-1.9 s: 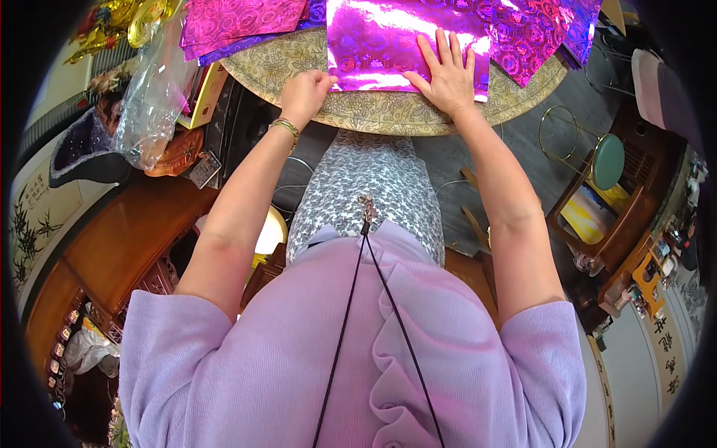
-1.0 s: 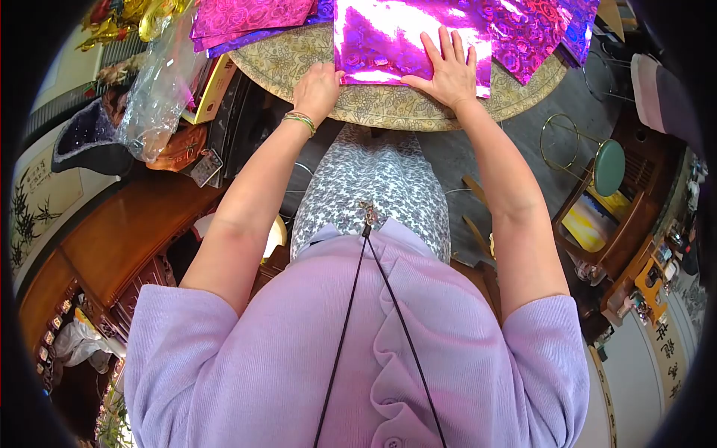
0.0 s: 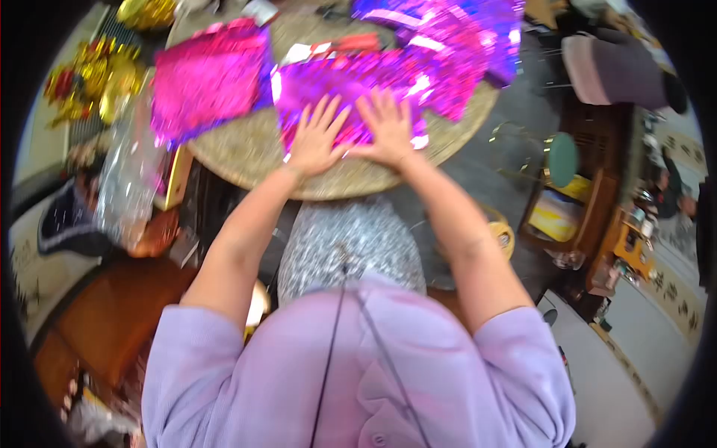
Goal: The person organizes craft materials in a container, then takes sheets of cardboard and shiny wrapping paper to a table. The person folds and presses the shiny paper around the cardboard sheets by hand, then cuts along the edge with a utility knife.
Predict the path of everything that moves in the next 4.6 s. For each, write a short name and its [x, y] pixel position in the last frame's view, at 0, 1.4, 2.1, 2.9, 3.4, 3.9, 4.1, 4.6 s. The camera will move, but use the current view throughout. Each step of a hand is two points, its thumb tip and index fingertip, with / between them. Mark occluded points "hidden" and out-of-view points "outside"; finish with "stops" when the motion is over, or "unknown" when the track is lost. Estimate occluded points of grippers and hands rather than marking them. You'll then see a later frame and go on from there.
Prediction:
magenta foil sheet with white back: [350, 103] [348, 99] [345, 101] [353, 102] [345, 136] [330, 127] [345, 109] [351, 104]
left hand: [349, 143]/[346, 110] [339, 159]/[336, 110] [313, 160]/[331, 117] [299, 158]/[304, 114] [281, 151]/[273, 139] [268, 145]/[266, 134] [284, 122]/[274, 110] [335, 133]/[322, 97]
right hand: [346, 152]/[357, 100] [377, 152]/[382, 89] [394, 150]/[382, 96] [401, 147]/[414, 95] [398, 159]/[413, 120] [403, 127]/[405, 121] [417, 112]/[417, 112] [424, 105]/[429, 111]

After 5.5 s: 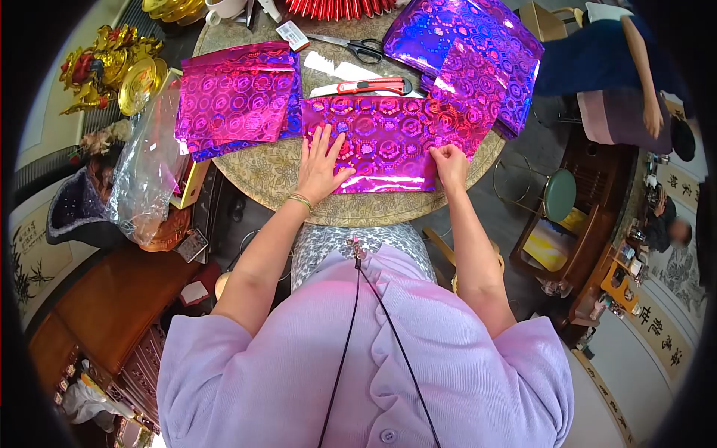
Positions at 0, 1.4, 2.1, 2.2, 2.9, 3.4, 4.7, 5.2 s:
magenta foil sheet with white back: [371, 143] [369, 140] [369, 141] [370, 140] [369, 141] [370, 143] [233, 84] [250, 90]
purple foil sheet with white back: hidden hidden hidden hidden hidden hidden [379, 147] [371, 133]
left hand: [350, 169]/[344, 134] [352, 175]/[342, 132] [329, 191]/[343, 134] [329, 191]/[342, 133] [328, 191]/[341, 136] [331, 193]/[342, 136] [227, 146]/[233, 141] [226, 130]/[232, 129]
right hand: [433, 150]/[439, 159] [397, 186]/[401, 180] [397, 185]/[401, 180] [398, 185]/[402, 179] [419, 185]/[418, 173] [421, 186]/[415, 147] [384, 187]/[383, 168] [397, 175]/[397, 172]

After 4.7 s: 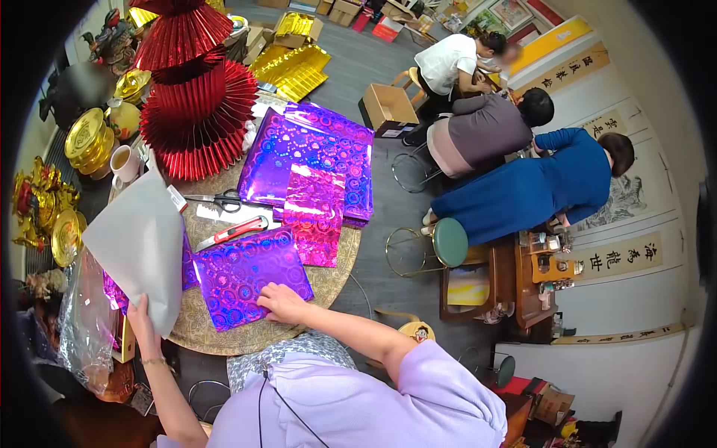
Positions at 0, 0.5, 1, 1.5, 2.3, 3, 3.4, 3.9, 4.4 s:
purple foil sheet with white back: [253, 278] [243, 268] [260, 282] [257, 290] [261, 282] [260, 280] [265, 284] stops
left hand: [146, 298]/[150, 294] [143, 286]/[147, 285] [154, 298]/[146, 292] [286, 342]/[277, 315] [267, 314]/[260, 293] [267, 314]/[264, 310] [230, 277]/[225, 266] [233, 283]/[228, 280] [232, 285]/[228, 283]
right hand: [271, 308]/[263, 294] [272, 295]/[272, 293] [284, 306]/[286, 307] [310, 297]/[312, 278] [283, 307]/[281, 284] [281, 308]/[286, 306] [300, 257]/[307, 253] [302, 252]/[308, 249] [261, 268]/[258, 259]

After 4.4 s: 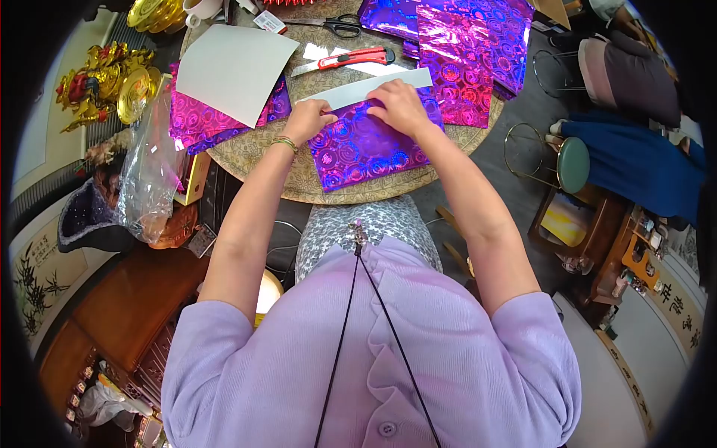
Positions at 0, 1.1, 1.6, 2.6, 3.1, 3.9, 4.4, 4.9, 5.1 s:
purple foil sheet with white back: [373, 132] [362, 140] [361, 144] [363, 173] [369, 151] [82, 97] [215, 89] [141, 112] [141, 130]
purple foil sheet with white back: hidden hidden hidden hidden [358, 113] [568, 51] [571, 59] [500, 49] [504, 49]
left hand: [331, 121]/[326, 118] [307, 138]/[308, 138] [308, 141]/[309, 139] [314, 157]/[312, 157] [330, 168]/[329, 161] [68, 201]/[73, 192] [189, 123]/[195, 121] [156, 110]/[160, 105] [135, 109]/[139, 102]
right hand: [374, 107]/[373, 95] [364, 107]/[363, 107] [365, 108]/[365, 110] [377, 131]/[378, 132] [412, 105]/[403, 96] [649, 100]/[643, 90] [642, 104]/[641, 90] [605, 87]/[603, 76] [605, 87]/[602, 79]

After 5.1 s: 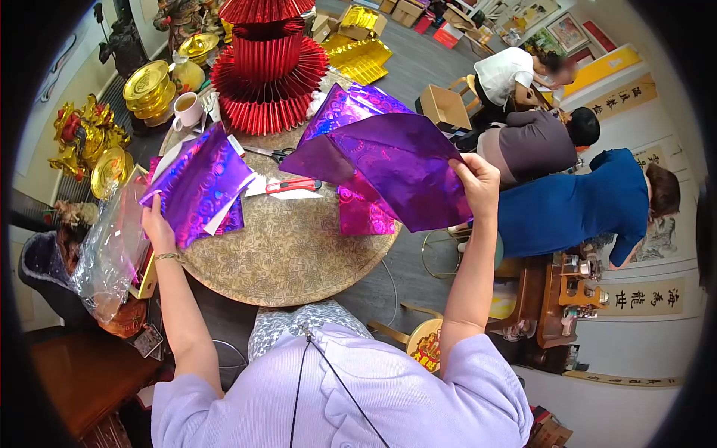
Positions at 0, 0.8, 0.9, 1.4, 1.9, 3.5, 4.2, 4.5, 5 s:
purple foil sheet with white back: [199, 185] [226, 196] [210, 220] stops
purple foil sheet with white back: [387, 166] [379, 179] [369, 187] [361, 220] [358, 222] [332, 234] [330, 234] [329, 236] [323, 195]
left hand: [151, 178]/[153, 174] [185, 212]/[161, 215] [208, 195]/[183, 186] [309, 182]/[308, 171] [300, 189]/[296, 185] [309, 216]/[311, 203] [313, 233]/[308, 229] [308, 229]/[305, 222] [257, 218]/[260, 213]
right hand: [454, 165]/[452, 161] [436, 169]/[436, 163] [422, 174]/[423, 166] [388, 186]/[389, 176] [382, 191]/[382, 183] [385, 186]/[384, 185] [380, 190]/[378, 189] [380, 188]/[379, 187] [436, 169]/[425, 142]

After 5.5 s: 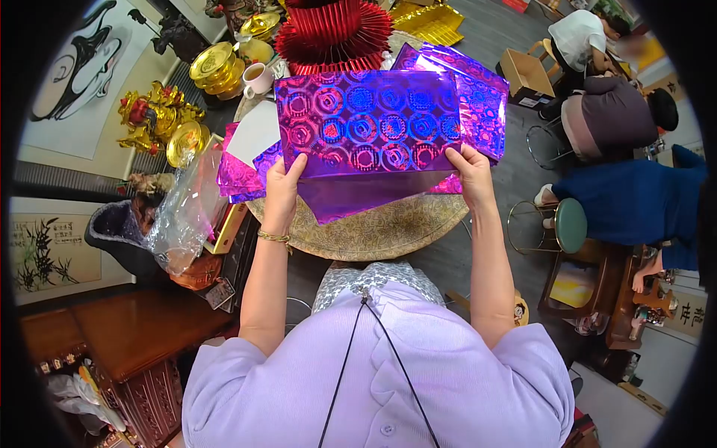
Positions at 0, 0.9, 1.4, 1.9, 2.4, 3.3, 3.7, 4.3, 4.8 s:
purple foil sheet with white back: [372, 137] [363, 132] [361, 133] [369, 121] [373, 187] [371, 201] stops
left hand: [303, 158]/[308, 156] [298, 163]/[303, 161] [293, 161]/[299, 162] [280, 116]/[286, 116] [325, 219]/[328, 223] [330, 233]/[322, 229] [330, 233]/[323, 232] [329, 240]/[326, 248] [330, 241]/[324, 250]
right hand: [448, 152]/[444, 148] [451, 148]/[450, 152] [453, 150]/[450, 152] [458, 99]/[456, 97] [431, 202]/[430, 204] [425, 217]/[432, 222] stops

